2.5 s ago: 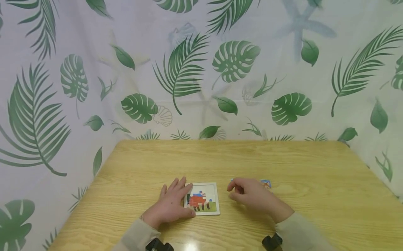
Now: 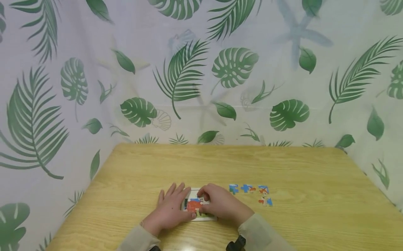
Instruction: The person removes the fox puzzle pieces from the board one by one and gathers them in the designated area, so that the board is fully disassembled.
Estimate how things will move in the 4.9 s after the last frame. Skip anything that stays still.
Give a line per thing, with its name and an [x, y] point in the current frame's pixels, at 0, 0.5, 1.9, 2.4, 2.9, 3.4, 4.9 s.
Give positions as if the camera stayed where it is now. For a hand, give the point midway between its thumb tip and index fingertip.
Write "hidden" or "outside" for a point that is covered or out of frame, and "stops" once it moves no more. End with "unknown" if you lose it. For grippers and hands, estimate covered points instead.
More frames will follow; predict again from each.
red and blue puzzle piece: [199, 204] [198, 204] [200, 202] [210, 200] [230, 200] [246, 201] [251, 202]
right hand: [204, 197] [204, 196] [208, 188] [217, 186] [235, 186] [248, 186] [251, 188]

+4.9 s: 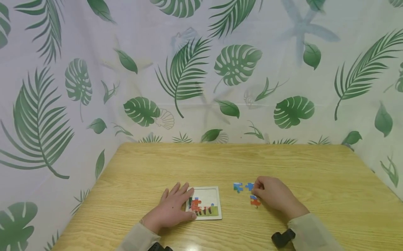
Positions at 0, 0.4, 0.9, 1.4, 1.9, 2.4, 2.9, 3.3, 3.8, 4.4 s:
right hand: [255, 186] [256, 185] [245, 186] [228, 186] [216, 188] [203, 191] [200, 195] [201, 194] [202, 195] [203, 191]

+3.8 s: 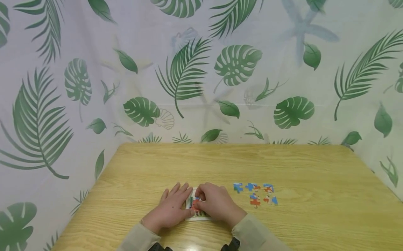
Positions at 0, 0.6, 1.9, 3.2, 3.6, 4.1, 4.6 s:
red and dark green puzzle piece: [194, 203] [195, 203] [232, 196] [239, 199] [239, 200] hidden hidden
right hand: [202, 195] [203, 192] [237, 186] [244, 190] [243, 189] [232, 191] [221, 198]

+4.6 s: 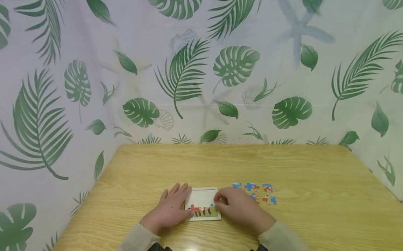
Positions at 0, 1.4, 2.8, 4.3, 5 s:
light green corner puzzle piece: [213, 211] [212, 212] [255, 208] [274, 211] [273, 211]
right hand: [220, 198] [216, 201] [255, 192] [272, 200] [271, 198]

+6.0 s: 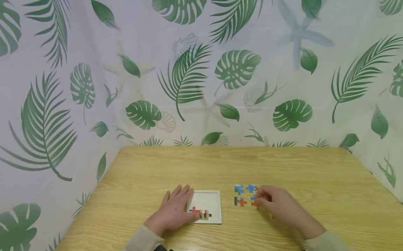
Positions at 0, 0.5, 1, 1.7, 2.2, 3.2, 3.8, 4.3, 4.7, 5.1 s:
green puzzle piece with fox legs: [205, 215] [205, 215] [205, 215] [205, 215] [203, 215] [205, 216] [204, 216] [205, 215] [214, 213] [237, 205]
right hand: [257, 194] [241, 195] [222, 200] [211, 206] [211, 208] [212, 208] [212, 209] [213, 205] [222, 201] [243, 196]

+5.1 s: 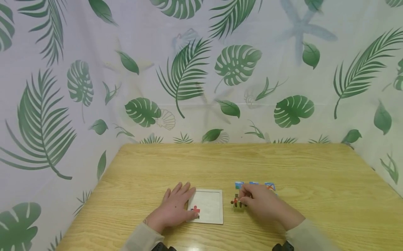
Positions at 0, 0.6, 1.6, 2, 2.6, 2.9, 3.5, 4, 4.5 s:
green puzzle piece with fox legs: [238, 202] [262, 208] [259, 211] stops
right hand: [243, 193] [264, 196] [261, 200] [257, 197] [244, 197] [235, 198] [219, 200] [211, 203] [208, 208]

